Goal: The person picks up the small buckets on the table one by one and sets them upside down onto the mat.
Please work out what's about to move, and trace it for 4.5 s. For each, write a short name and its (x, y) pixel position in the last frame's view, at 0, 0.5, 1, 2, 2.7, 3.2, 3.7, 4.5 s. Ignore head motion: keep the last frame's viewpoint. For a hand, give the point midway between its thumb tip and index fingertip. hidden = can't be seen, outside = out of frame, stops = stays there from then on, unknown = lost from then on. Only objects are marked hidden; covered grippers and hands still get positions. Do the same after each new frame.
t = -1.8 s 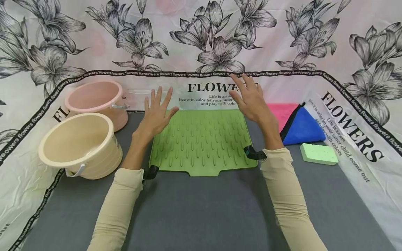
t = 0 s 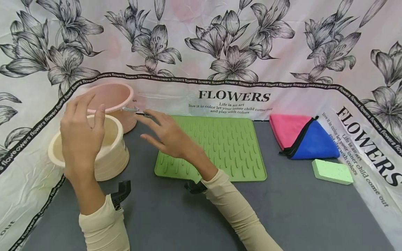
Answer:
cream plastic bucket: (94, 148) (94, 148) (94, 148) (94, 147) (95, 143) (101, 142) (120, 137) (149, 117)
left hand: (105, 100) (73, 114) (70, 125) (62, 136) (57, 137) (59, 134) (80, 124) (110, 99)
right hand: (143, 127) (126, 150) (126, 157) (126, 165) (129, 159) (137, 156) (151, 153) (181, 138)

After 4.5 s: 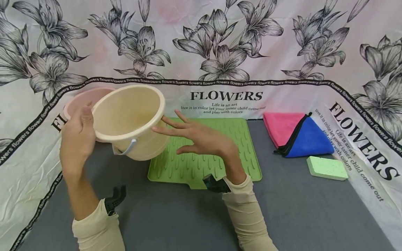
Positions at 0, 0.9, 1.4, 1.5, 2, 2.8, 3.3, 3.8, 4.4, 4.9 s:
cream plastic bucket: (132, 122) (187, 93) (194, 87) (195, 83) (185, 71) (182, 65) (181, 63) (180, 90) (185, 118) (189, 118)
left hand: (94, 105) (154, 103) (186, 116) (186, 113) (178, 112) (166, 103) (165, 104) (165, 105) (177, 117) (177, 120)
right hand: (170, 141) (214, 117) (223, 114) (224, 111) (219, 99) (219, 98) (219, 96) (214, 98) (211, 98) (222, 94)

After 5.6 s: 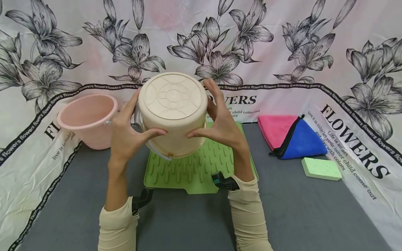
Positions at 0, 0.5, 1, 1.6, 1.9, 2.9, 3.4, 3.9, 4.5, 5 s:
cream plastic bucket: (173, 115) (174, 118) (175, 120) (175, 129) (174, 132) (174, 136) stops
left hand: (157, 109) (159, 109) (162, 111) (166, 121) (165, 122) (164, 130) (165, 129) (161, 130) (142, 127) (119, 124)
right hand: (203, 107) (198, 107) (195, 109) (191, 117) (190, 120) (185, 126) (185, 126) (182, 123) stops

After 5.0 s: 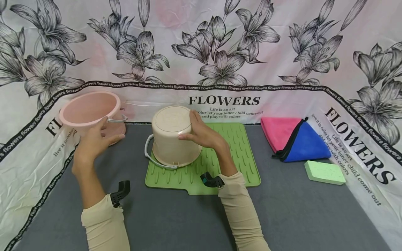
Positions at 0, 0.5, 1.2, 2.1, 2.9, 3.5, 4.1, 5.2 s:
pink plastic bucket: (93, 116) (93, 116) (94, 118) (90, 135) (95, 152) (98, 159) (93, 157) (69, 114)
left hand: (121, 123) (98, 124) (99, 124) (100, 144) (118, 164) (127, 169) (115, 163) (73, 108)

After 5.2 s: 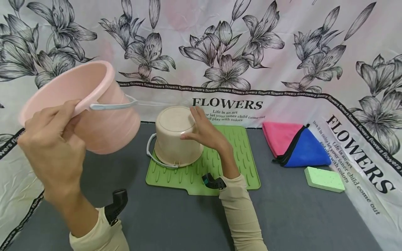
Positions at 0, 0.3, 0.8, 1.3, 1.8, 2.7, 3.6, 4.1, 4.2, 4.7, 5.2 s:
pink plastic bucket: (85, 107) (111, 96) (157, 103) (168, 108) (183, 111) (234, 86) (248, 99) (247, 95) (246, 98) (250, 106) (245, 119)
left hand: (85, 103) (88, 98) (119, 103) (136, 108) (154, 109) (219, 127) (224, 124) (228, 123) (227, 122) (230, 126) (227, 121)
right hand: (189, 120) (189, 110) (208, 101) (220, 101) (220, 114) (261, 102) (283, 120) (283, 125) (282, 126) (286, 121) (268, 122)

